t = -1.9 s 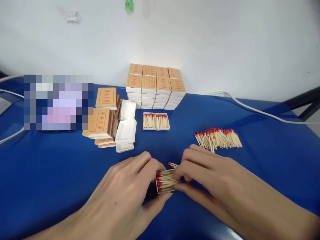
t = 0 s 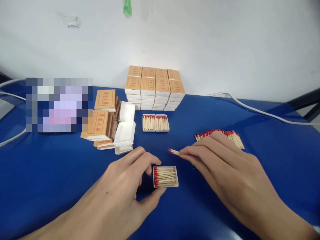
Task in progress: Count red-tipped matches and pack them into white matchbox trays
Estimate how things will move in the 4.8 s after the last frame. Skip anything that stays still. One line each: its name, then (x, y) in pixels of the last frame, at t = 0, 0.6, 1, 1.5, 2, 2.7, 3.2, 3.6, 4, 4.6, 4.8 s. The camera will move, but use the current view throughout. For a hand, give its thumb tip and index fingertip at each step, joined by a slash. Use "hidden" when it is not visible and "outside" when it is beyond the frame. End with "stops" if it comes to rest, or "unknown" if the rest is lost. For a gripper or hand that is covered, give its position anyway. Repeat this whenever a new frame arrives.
white matchbox tray filled with matches: (166, 177) (165, 179) (167, 180) (168, 181) (170, 161) (173, 162) (171, 164) (169, 166) (169, 166) (187, 131) (178, 126)
red-tipped match: (174, 152) (164, 177) hidden hidden hidden hidden hidden hidden hidden hidden hidden
left hand: (155, 180)/(162, 170) (159, 183)/(162, 175) (156, 186)/(160, 176) (158, 184)/(165, 176) (151, 172)/(162, 151) (151, 173)/(163, 156) (151, 177)/(167, 173) (147, 178)/(170, 168) (148, 181)/(173, 164) (154, 177)/(169, 160) (155, 179)/(170, 163)
right hand: (191, 157)/(183, 153) (189, 182)/(182, 194) (182, 183)/(174, 190) (179, 172)/(173, 166) (176, 169)/(175, 160) (175, 170)/(173, 152) (171, 173)/(170, 156) (174, 173)/(169, 155) (172, 175)/(168, 156) (186, 139)/(185, 125) (177, 133)/(175, 120)

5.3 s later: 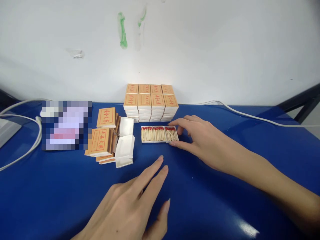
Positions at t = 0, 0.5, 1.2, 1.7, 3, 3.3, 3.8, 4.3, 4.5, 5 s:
empty white matchbox tray: (125, 146) (125, 146) (125, 146) (134, 146) (167, 183) (166, 182) (165, 180) (164, 181) (163, 180) (166, 177)
left hand: (161, 196)/(168, 167) (159, 198)/(167, 171) (157, 198)/(167, 189) (160, 202)/(169, 190) (155, 189)/(167, 171) (154, 188)/(165, 172) (153, 187)/(165, 169) (153, 188)/(166, 172) (153, 186)/(165, 171) (153, 189)/(165, 170)
right hand: (170, 140)/(170, 130) (166, 140)/(165, 129) (132, 159)/(131, 154) (144, 158)/(141, 165) (190, 176)/(180, 181) (189, 176)/(177, 176) (188, 177)/(176, 176) (184, 188)/(175, 192) (184, 187)/(178, 193) (190, 171)/(181, 166)

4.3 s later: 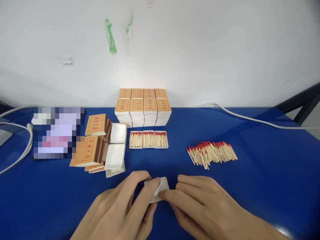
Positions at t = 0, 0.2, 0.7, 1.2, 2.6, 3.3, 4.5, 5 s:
red-tipped match: hidden hidden hidden hidden (181, 160) (177, 165) stops
left hand: (144, 199)/(158, 181) (144, 198)/(157, 181) (144, 201)/(158, 179) (146, 196)/(154, 175) (147, 198)/(155, 178) stops
right hand: (177, 200)/(168, 204) (177, 198)/(170, 204) (182, 181)/(172, 176) (192, 160)/(190, 154) (186, 156)/(191, 164) (183, 155)/(190, 167) (193, 152)/(200, 163) (194, 155)/(200, 164)

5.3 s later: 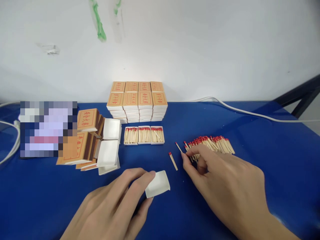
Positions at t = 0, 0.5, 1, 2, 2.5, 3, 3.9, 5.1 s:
red-tipped match: (179, 149) (176, 158) (174, 161) stops
red-tipped match: hidden (185, 152) (184, 152) (176, 160) stops
red-tipped match: hidden hidden hidden (187, 146) (187, 148) (184, 150) (176, 160) (177, 160)
red-tipped match: hidden hidden hidden hidden hidden hidden (187, 146) (182, 151)
right hand: (192, 154)/(194, 162) (191, 162)/(191, 170) (197, 154)/(194, 157) (193, 150)/(194, 155) (197, 152)/(198, 157) (196, 153)/(197, 159) (180, 158)/(185, 168) (190, 154)/(193, 160)

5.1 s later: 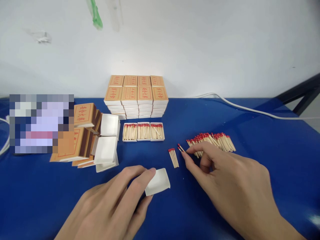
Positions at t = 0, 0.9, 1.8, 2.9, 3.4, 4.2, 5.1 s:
red-tipped match: (181, 149) (181, 152) (179, 153) (177, 158) stops
red-tipped match: (182, 148) (183, 150) (181, 152) (182, 154) (180, 157) stops
right hand: (190, 150)/(193, 157) (188, 151)/(194, 162) (183, 153)/(190, 165) (189, 158)/(190, 165) (189, 153)/(191, 160) (200, 149)/(202, 155) (200, 150)/(195, 152)

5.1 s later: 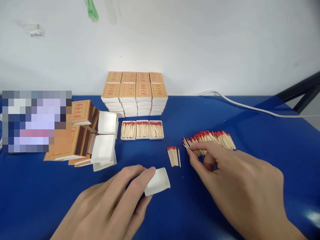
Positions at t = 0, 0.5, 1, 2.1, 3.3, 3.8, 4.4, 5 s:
red-tipped match: (186, 146) (185, 147) (183, 151) (180, 154) (179, 154) (179, 154) hidden hidden
red-tipped match: hidden (187, 143) (187, 143) (187, 143) (186, 143) (184, 145) (184, 159) (183, 159)
left hand: (143, 196)/(153, 174) (142, 198)/(151, 175) (142, 196)/(151, 173) (141, 195)/(151, 172) (142, 196)/(151, 172) (150, 196)/(156, 169) (142, 196)/(151, 173) (142, 196)/(151, 174)
right hand: (200, 148)/(194, 150) (196, 149)/(194, 151) (198, 155)/(196, 162) (187, 154)/(189, 162) (199, 147)/(201, 155) (195, 147)/(197, 154) (190, 155)/(195, 165) (176, 169)/(190, 163)

